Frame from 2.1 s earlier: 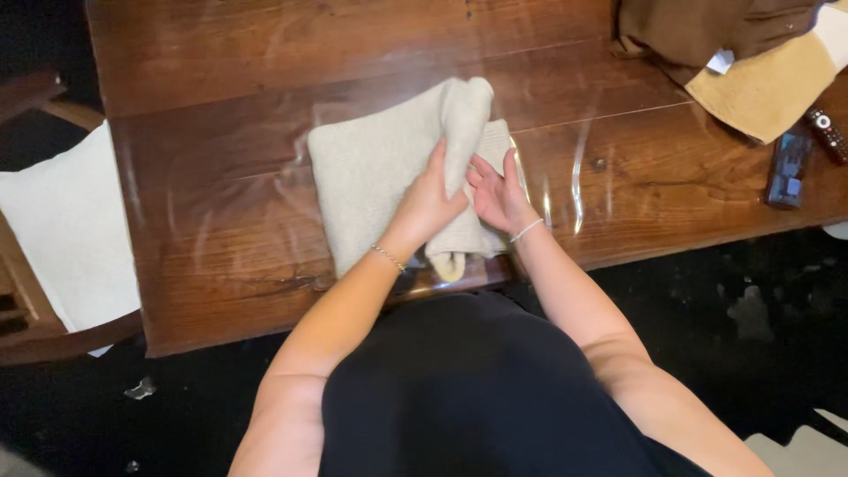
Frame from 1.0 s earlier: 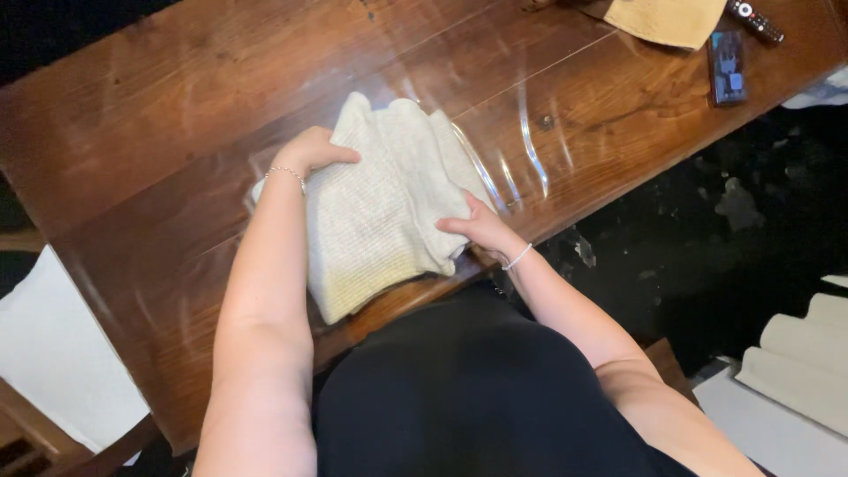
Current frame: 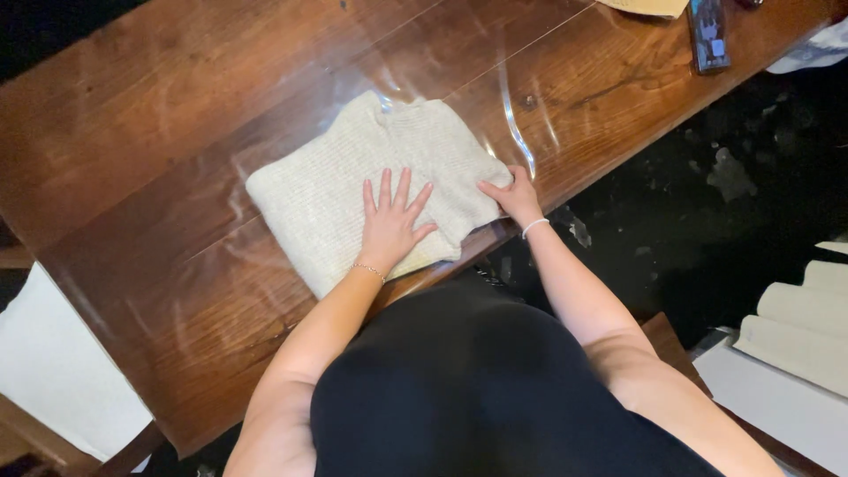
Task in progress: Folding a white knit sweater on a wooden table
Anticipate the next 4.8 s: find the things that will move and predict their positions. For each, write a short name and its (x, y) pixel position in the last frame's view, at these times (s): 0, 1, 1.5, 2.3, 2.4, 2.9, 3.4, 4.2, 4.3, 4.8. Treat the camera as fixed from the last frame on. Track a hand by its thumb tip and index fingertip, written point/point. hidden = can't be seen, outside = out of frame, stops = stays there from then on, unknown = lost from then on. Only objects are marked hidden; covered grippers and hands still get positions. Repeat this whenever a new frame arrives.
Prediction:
white knit sweater: (378, 192) (371, 202) (371, 196) (368, 189) (366, 192) (369, 195) (263, 257) (288, 254) (288, 252) (301, 255)
left hand: (438, 227)/(430, 185) (311, 188)/(310, 155) (365, 137)/(345, 129) (441, 179)/(393, 173) (424, 194)/(392, 172) (370, 183)/(354, 165) (98, 340)/(78, 330) (180, 271)/(159, 273) (154, 257)/(125, 247) (133, 301)/(132, 291)
right hand: (475, 184)/(503, 172) (436, 268)/(437, 208) (445, 251)/(443, 225) (421, 244)/(425, 215) (405, 261)/(401, 238) (416, 199)/(411, 189) (410, 203)/(408, 201) (320, 265)/(299, 220) (325, 259)/(304, 218) (342, 233)/(332, 211)

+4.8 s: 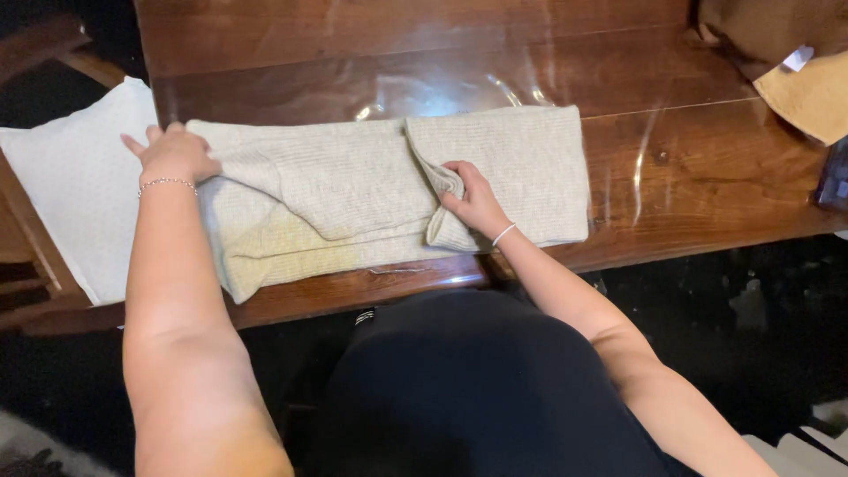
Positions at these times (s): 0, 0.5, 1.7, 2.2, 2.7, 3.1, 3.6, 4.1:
white knit sweater: (387, 195) (382, 190) (462, 168) (482, 156) (459, 178) (449, 182) (476, 182) (471, 182)
left hand: (211, 164)/(209, 154) (435, 185)/(401, 186) (715, 118)/(699, 102) (730, 121)/(713, 112) (554, 146)/(553, 102) (495, 171)/(516, 145) (479, 171)/(490, 155) (473, 174)/(485, 159)
right hand: (443, 193)/(442, 168) (455, 229)/(451, 201) (530, 176)/(533, 152) (592, 174)/(598, 149) (694, 178)/(726, 167) (687, 155)/(721, 144) (716, 161)/(756, 142) (549, 208)/(557, 162)

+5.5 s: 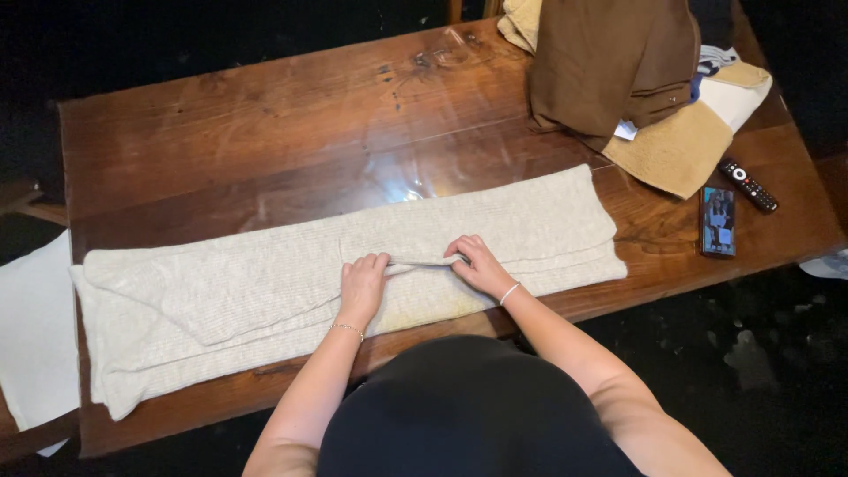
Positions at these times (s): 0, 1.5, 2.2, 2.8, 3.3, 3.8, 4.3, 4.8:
white knit sweater: (351, 281) (353, 281) (340, 287) (335, 285) (298, 294) (272, 296) (283, 296) (285, 290)
left hand: (385, 279)/(386, 262) (415, 253)/(408, 251) (488, 289)/(510, 271) (497, 270)/(512, 248) (488, 285)/(486, 262) (417, 321)/(416, 322) (415, 256)/(388, 253) (419, 244)/(391, 217)
right hand: (453, 264)/(448, 258) (460, 254)/(457, 249) (569, 241)/(602, 225) (580, 223)/(586, 220) (481, 248)/(490, 214) (422, 285)/(418, 244) (474, 263)/(490, 230) (449, 277)/(466, 238)

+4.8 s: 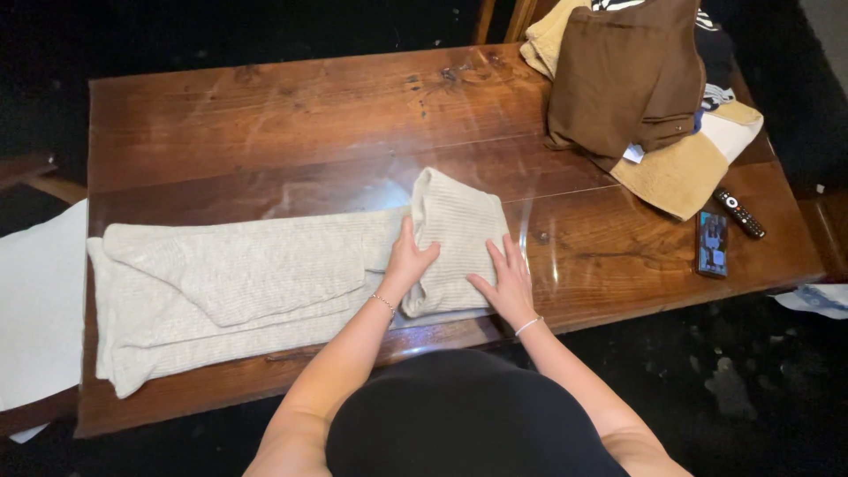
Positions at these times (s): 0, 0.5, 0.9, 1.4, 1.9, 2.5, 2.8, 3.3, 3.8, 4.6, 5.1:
white knit sweater: (311, 278) (302, 282) (302, 282) (299, 281) (298, 284) (303, 283) (303, 283) (303, 283) (303, 283) (291, 287) (292, 283)
left hand: (442, 245)/(415, 218) (444, 248)/(455, 226) (424, 245)/(402, 222) (417, 245)/(394, 243) (387, 256)/(382, 257) (451, 279)/(425, 241) (439, 271)/(424, 241) (344, 274)/(351, 258) (143, 305)/(96, 311) (139, 299)/(132, 301) (138, 298)/(136, 298)
right hand: (469, 278)/(487, 242) (464, 239)/(473, 212) (451, 239)/(465, 206) (443, 248)/(447, 217) (433, 266)/(438, 228) (446, 253)/(443, 226) (445, 301)/(452, 258) (413, 315)/(419, 274) (373, 246)/(385, 215) (346, 265)/(366, 234) (302, 297)/(312, 257)

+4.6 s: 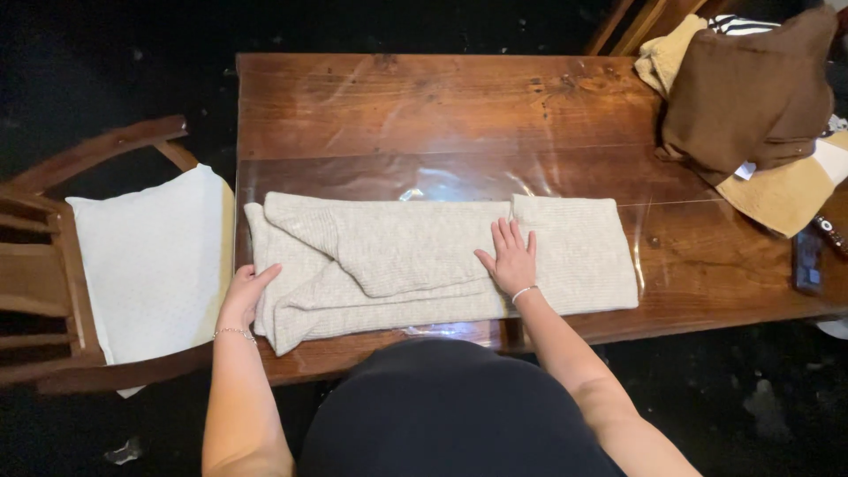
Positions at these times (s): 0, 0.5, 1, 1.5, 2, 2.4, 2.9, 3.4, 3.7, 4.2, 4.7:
white knit sweater: (437, 265) (438, 262) (442, 267) (440, 259) (437, 251) (423, 258) (452, 239) (545, 221) (545, 240) (557, 240) (532, 251)
left hand: (286, 265)/(268, 268) (284, 264)/(272, 265) (291, 270)/(277, 269) (297, 251)/(287, 233) (311, 237)/(303, 215) (279, 258)/(278, 232) (363, 229)/(359, 196) (523, 217)/(512, 186) (604, 251)/(587, 223) (642, 269)/(625, 230) (514, 266)/(509, 233)
right hand: (475, 250)/(492, 224) (436, 277)/(446, 240) (368, 300)/(360, 256) (374, 266)/(370, 232) (399, 271)/(386, 236) (469, 228)/(472, 210) (430, 246)/(430, 220) (572, 199)/(538, 171) (626, 222)/(584, 206) (632, 220)/(603, 224) (595, 256)/(603, 251)

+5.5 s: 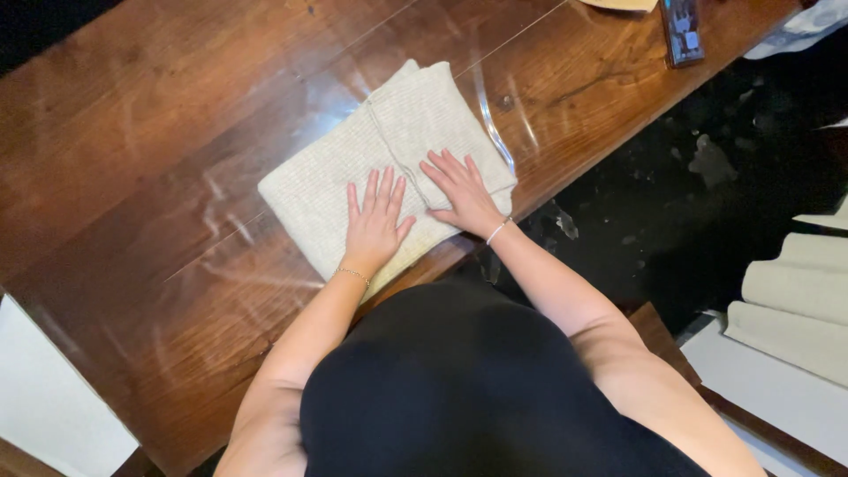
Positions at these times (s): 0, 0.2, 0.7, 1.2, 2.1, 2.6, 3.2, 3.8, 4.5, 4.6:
white knit sweater: (388, 179) (385, 179) (396, 184) (386, 185) (409, 177) (410, 177) (402, 178) (411, 180) (345, 204) (299, 214)
left hand: (415, 217)/(404, 179) (409, 200)/(400, 179) (332, 129)/(366, 126) (328, 153)/(332, 129) (412, 108)/(414, 95) (440, 93)/(429, 86) (411, 189)/(388, 149) (350, 153)/(324, 143) (292, 210)/(288, 189) (245, 233)/(240, 210)
right hand: (427, 215)/(419, 162) (464, 148)/(466, 137) (409, 239)/(389, 216) (399, 260)/(386, 223) (481, 212)/(484, 191) (506, 183)/(510, 163) (422, 174)/(430, 129) (473, 231)/(474, 248) (391, 199)/(398, 193) (351, 204)/(360, 196)

